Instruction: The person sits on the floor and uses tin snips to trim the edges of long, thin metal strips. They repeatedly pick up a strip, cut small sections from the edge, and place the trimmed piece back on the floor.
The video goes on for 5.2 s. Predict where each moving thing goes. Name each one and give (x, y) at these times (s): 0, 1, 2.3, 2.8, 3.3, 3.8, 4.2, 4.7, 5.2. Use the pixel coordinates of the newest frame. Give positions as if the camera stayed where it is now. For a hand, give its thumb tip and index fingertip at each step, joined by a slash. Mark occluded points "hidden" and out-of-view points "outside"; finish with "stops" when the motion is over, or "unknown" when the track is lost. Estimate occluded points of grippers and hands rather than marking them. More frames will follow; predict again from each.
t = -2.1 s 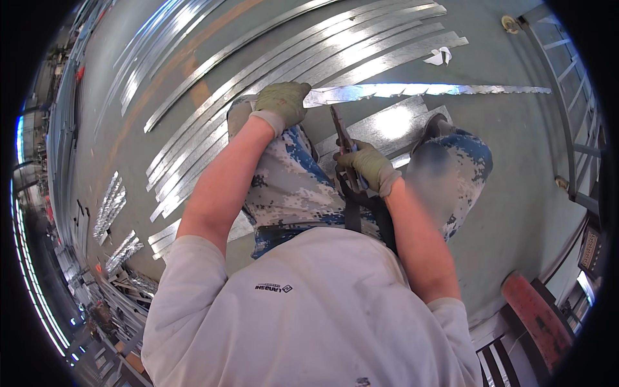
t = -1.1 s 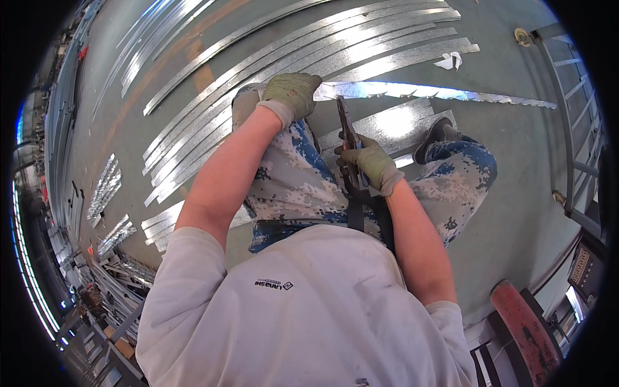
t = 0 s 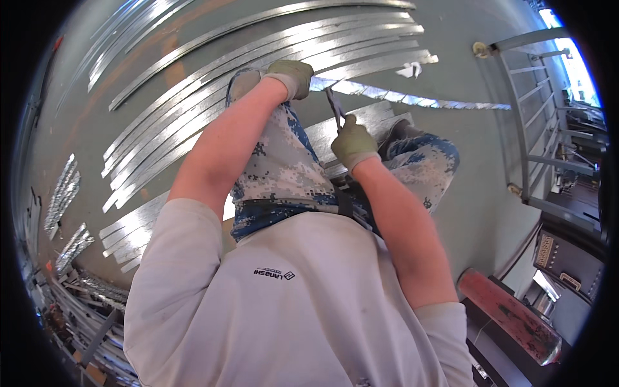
tin snips: (338, 114) (342, 111) (334, 137) (330, 135) (333, 133) (338, 125) (343, 118) (357, 113) (350, 115)
left hand: (298, 87)/(301, 82) (298, 89)/(301, 84) (292, 94)/(297, 82) (298, 94)/(297, 83) (296, 94)/(297, 82) (296, 97)/(305, 84) (302, 94)/(308, 82) (313, 66)/(302, 64) (310, 65)/(309, 73)
right hand: (341, 139)/(351, 124) (349, 134)/(362, 117) (327, 152)/(327, 144) (323, 152)/(321, 138) (325, 148)/(322, 136) (342, 149)/(347, 124) (352, 145)/(357, 124) (365, 138)/(368, 114) (355, 142)/(359, 121)

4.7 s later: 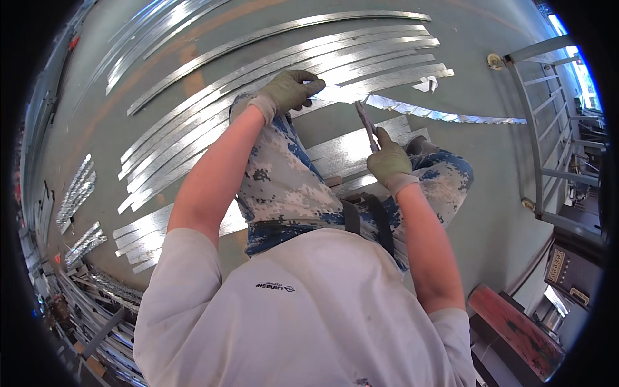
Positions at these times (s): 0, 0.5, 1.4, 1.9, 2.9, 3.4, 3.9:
tin snips: (368, 130) (362, 132) (329, 143) (330, 141) (348, 134) (349, 122) (355, 122)
left hand: (323, 83)/(313, 80) (321, 82)/(320, 90) (319, 75)/(315, 86) (319, 76)/(316, 86) (335, 73)/(333, 85) (337, 82)/(335, 84) (345, 78)/(342, 86)
right hand: (376, 156)/(380, 130) (367, 160)/(371, 138) (323, 164)/(320, 146) (320, 165)/(314, 146) (335, 160)/(349, 134) (354, 152)/(369, 131) (360, 156)/(378, 125)

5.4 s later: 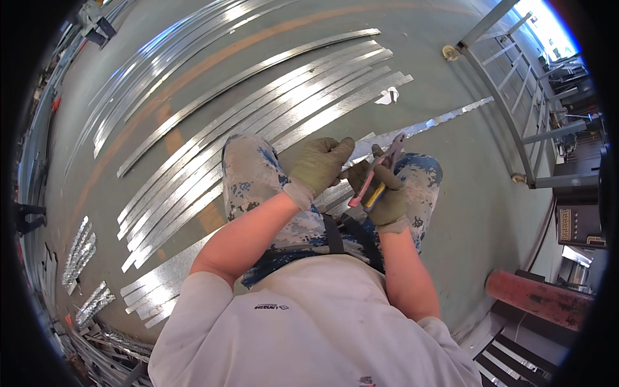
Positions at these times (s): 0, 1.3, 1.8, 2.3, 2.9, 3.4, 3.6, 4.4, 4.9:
tin snips: (381, 168) (392, 123) (354, 115) (350, 119) (349, 118) (345, 155) (338, 170) (270, 206) (236, 247)
long notched metal strip: (418, 129) (430, 100) (376, 79) (376, 82) (378, 94) (394, 116) (395, 127) (350, 137) (293, 164)
small wooden folding stool: hidden hidden hidden (215, 229) (228, 123) (246, 115) (245, 118) hidden hidden
left hand: (353, 139)/(347, 156) (278, 258)/(284, 258) (284, 289)/(283, 285) (225, 249)/(218, 255) (231, 122)/(231, 123) (250, 132)/(249, 131) (245, 137)/(240, 136) (270, 82)/(270, 78) (277, 162)/(301, 197)
right hand: (379, 170)/(373, 150) (397, 107)/(382, 103) (355, 106)/(345, 104) (342, 115)/(331, 116) (333, 114)/(323, 112) (327, 150)/(325, 145) (318, 161)/(318, 157) (251, 186)/(256, 185) (214, 213)/(229, 211)

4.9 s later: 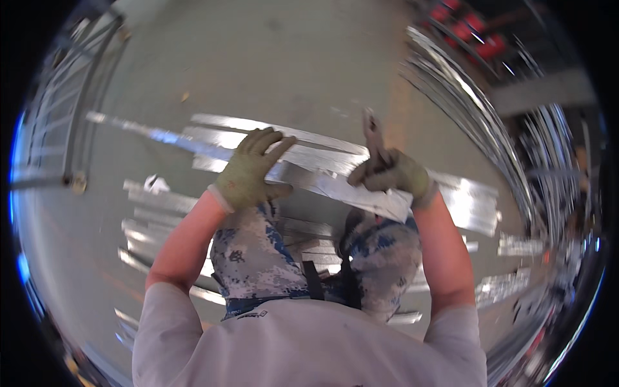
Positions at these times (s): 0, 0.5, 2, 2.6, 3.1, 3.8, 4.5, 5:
tin snips: (375, 147) (421, 218) (455, 293) (451, 282) (448, 325) (393, 293) stops
long notched metal strip: (271, 170) (254, 191) (310, 256) (322, 225) (307, 217) (300, 209) (298, 212) (299, 215)
left hand: (282, 189)/(289, 141) (296, 183)/(301, 160) (394, 307)/(428, 293) (370, 264)/(376, 227) (374, 262)/(375, 226) (370, 252)/(372, 215) (369, 256)/(372, 219) (370, 257)/(371, 221)
right hand: (368, 189)/(355, 182) (403, 236)/(387, 218) (446, 288)/(447, 275) (442, 279)/(443, 263) (441, 327)/(450, 302) (373, 308)/(380, 298) (377, 303)/(391, 290) (378, 304)/(386, 292)

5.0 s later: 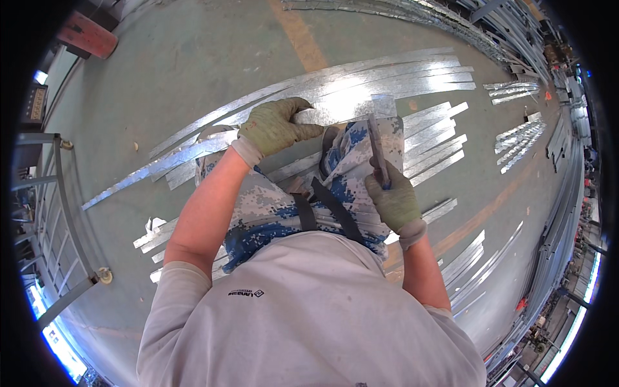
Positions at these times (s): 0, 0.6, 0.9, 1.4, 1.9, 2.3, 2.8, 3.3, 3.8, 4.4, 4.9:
long notched metal strip: (234, 138) (235, 138) (234, 137) (234, 137) (234, 138) (233, 138) (234, 138) (233, 137) (224, 133) (220, 139) (211, 143)
left hand: (319, 133)/(304, 107) (319, 133)/(303, 108) (319, 133)/(304, 108) (318, 134)/(302, 109) (316, 135)/(301, 110) (316, 135)/(300, 110) (316, 133)/(302, 112) (320, 131)/(306, 110) (299, 134)/(294, 95) (279, 130)/(278, 95) (274, 124)/(277, 102)
right hand: (368, 177)/(372, 164) (371, 174)/(377, 158) (368, 176)/(373, 159) (368, 178)/(377, 158) (370, 178)/(376, 160) (368, 183)/(366, 173) (374, 185)/(359, 177) (364, 179)/(354, 169) (367, 180)/(356, 168) (369, 178)/(358, 160) (374, 173)/(363, 155)

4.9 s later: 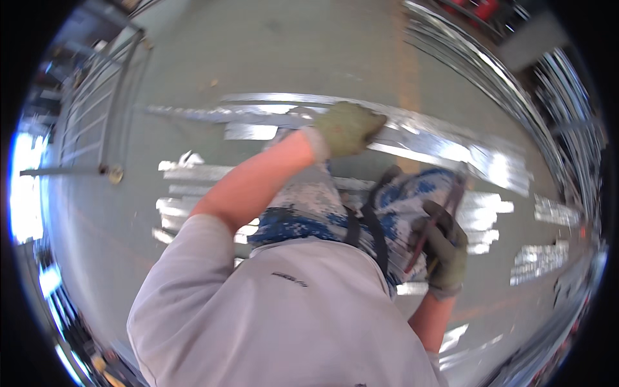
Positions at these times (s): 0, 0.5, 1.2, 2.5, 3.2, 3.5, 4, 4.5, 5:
tin snips: (445, 211) (493, 218) (439, 211) (432, 214) (429, 201) (429, 192) (425, 180) (437, 184) (428, 180)
long notched metal strip: (305, 123) (341, 122) (354, 127) (351, 133) (344, 136) (335, 131) (330, 125) (339, 117) (337, 117)
left hand: (368, 140)/(379, 123) (428, 146)/(431, 131) (418, 158)/(426, 139) (428, 172)/(422, 153) (419, 177)/(415, 164) (412, 169)/(410, 166) (411, 159)/(406, 155) (421, 154)/(421, 135) (417, 148)/(421, 132)
right hand: (432, 227)/(428, 207) (478, 235)/(478, 210) (424, 221)/(425, 214) (411, 219)/(418, 212) (414, 222)/(425, 221) (416, 213)/(434, 210) (415, 198)/(432, 198) (425, 201)/(434, 203) (415, 195)/(427, 188)

